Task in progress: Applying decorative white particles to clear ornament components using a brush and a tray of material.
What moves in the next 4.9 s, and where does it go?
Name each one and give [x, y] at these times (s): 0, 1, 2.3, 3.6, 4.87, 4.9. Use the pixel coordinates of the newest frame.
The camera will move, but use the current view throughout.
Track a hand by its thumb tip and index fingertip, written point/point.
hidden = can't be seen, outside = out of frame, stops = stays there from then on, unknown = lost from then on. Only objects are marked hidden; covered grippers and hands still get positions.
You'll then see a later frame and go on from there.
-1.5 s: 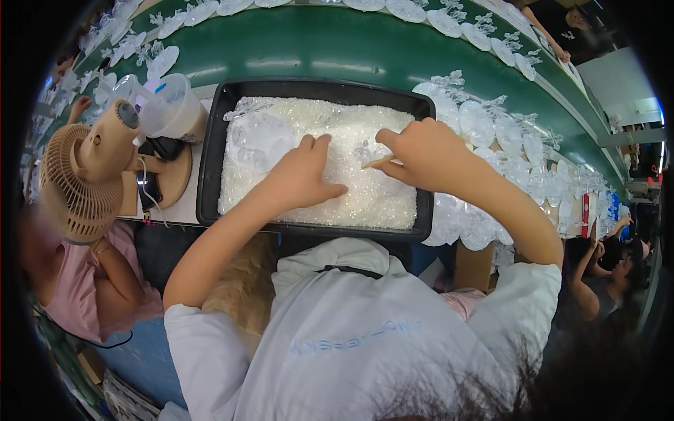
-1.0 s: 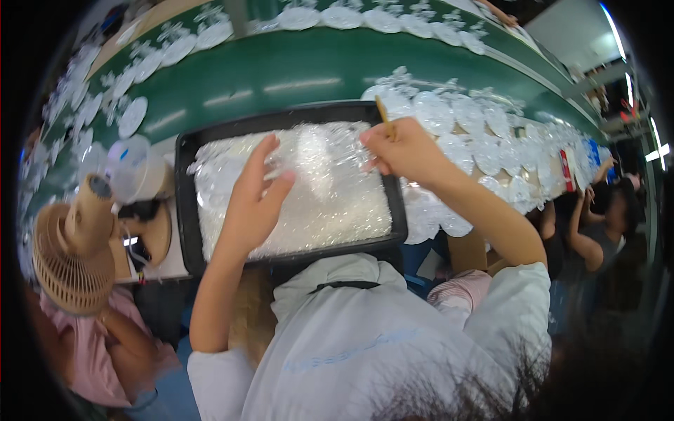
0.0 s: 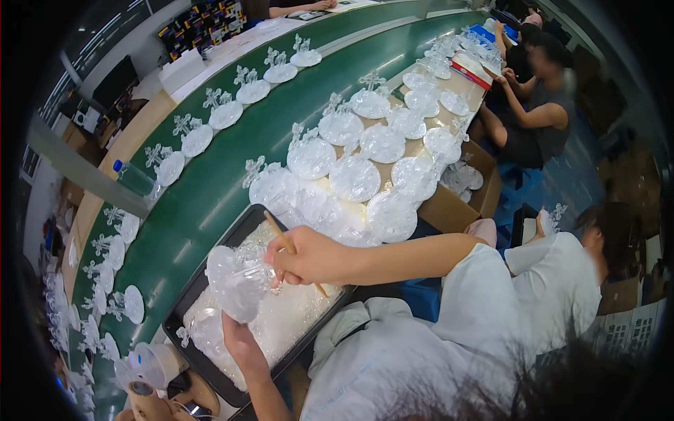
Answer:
thin wooden-handled brush: [293, 253] [391, 53] [142, 253] [285, 227] [318, 296] [318, 296]
clear round ornament with cross: [240, 280] [388, 80] hidden hidden hidden hidden
clear round ornament with cross: [132, 304] [132, 304] [159, 254] [263, 291] [255, 298] [255, 300]
left hand: [225, 344]/[210, 294] [246, 326]/[241, 313] [289, 279]/[269, 250] [289, 325]/[250, 291] [213, 329]/[213, 294] [208, 332]/[209, 295]
right hand: [265, 256]/[271, 267] [388, 57]/[390, 62] [148, 243]/[139, 251] [303, 273]/[271, 268] [288, 287]/[283, 287] [289, 288]/[283, 287]

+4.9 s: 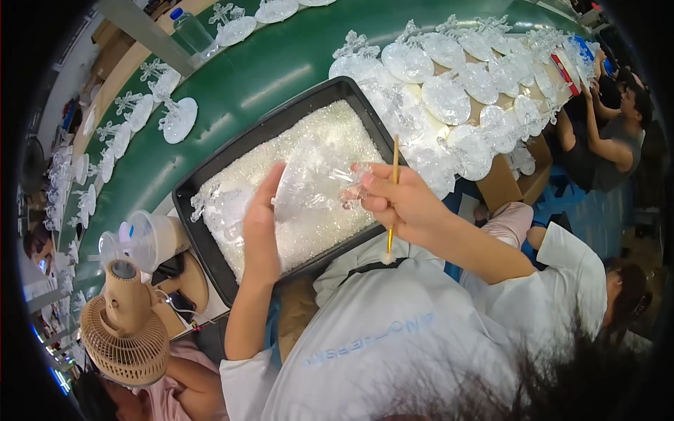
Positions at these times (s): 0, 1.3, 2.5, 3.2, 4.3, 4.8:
thin wooden-handled brush: [393, 197] [606, 126] [553, 80] [549, 78] outside [318, 43]
clear round ornament with cross: [312, 179] [584, 97] [546, 106] [543, 103] hidden hidden
clear round ornament with cross: [179, 119] [179, 119] [179, 119] [179, 119] [330, 35] [323, 68]
left hand: [242, 201]/[253, 159] [287, 195]/[297, 166] [283, 189]/[285, 185] [286, 198]/[285, 192] [349, 186]/[342, 151] [333, 217]/[318, 177]
right hand: [364, 176]/[353, 174] [597, 92]/[592, 92] [546, 87]/[548, 93] [545, 83]/[545, 89] [317, 6]/outside [330, 14]/[310, 6]

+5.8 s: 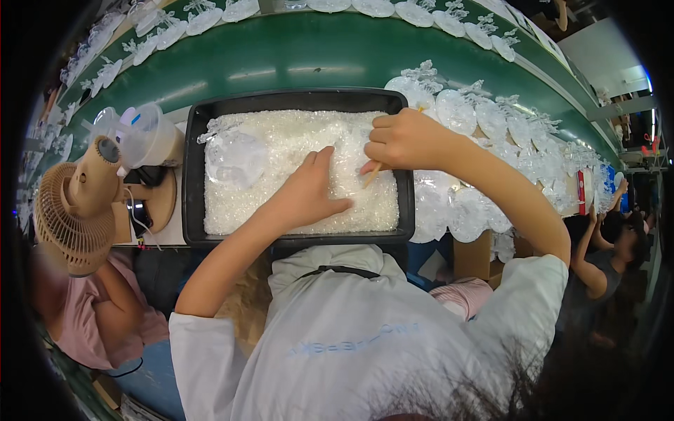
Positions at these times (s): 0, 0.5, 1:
thin wooden-handled brush: [377, 169] [354, 170] [424, 165]
clear round ornament with cross: [353, 165] [329, 161] [356, 142]
left hand: [344, 204]/[327, 145] [333, 196]/[314, 138] [323, 188]/[309, 133]
right hand: [383, 172]/[386, 148] [355, 177]/[370, 163] [389, 148]/[389, 173]

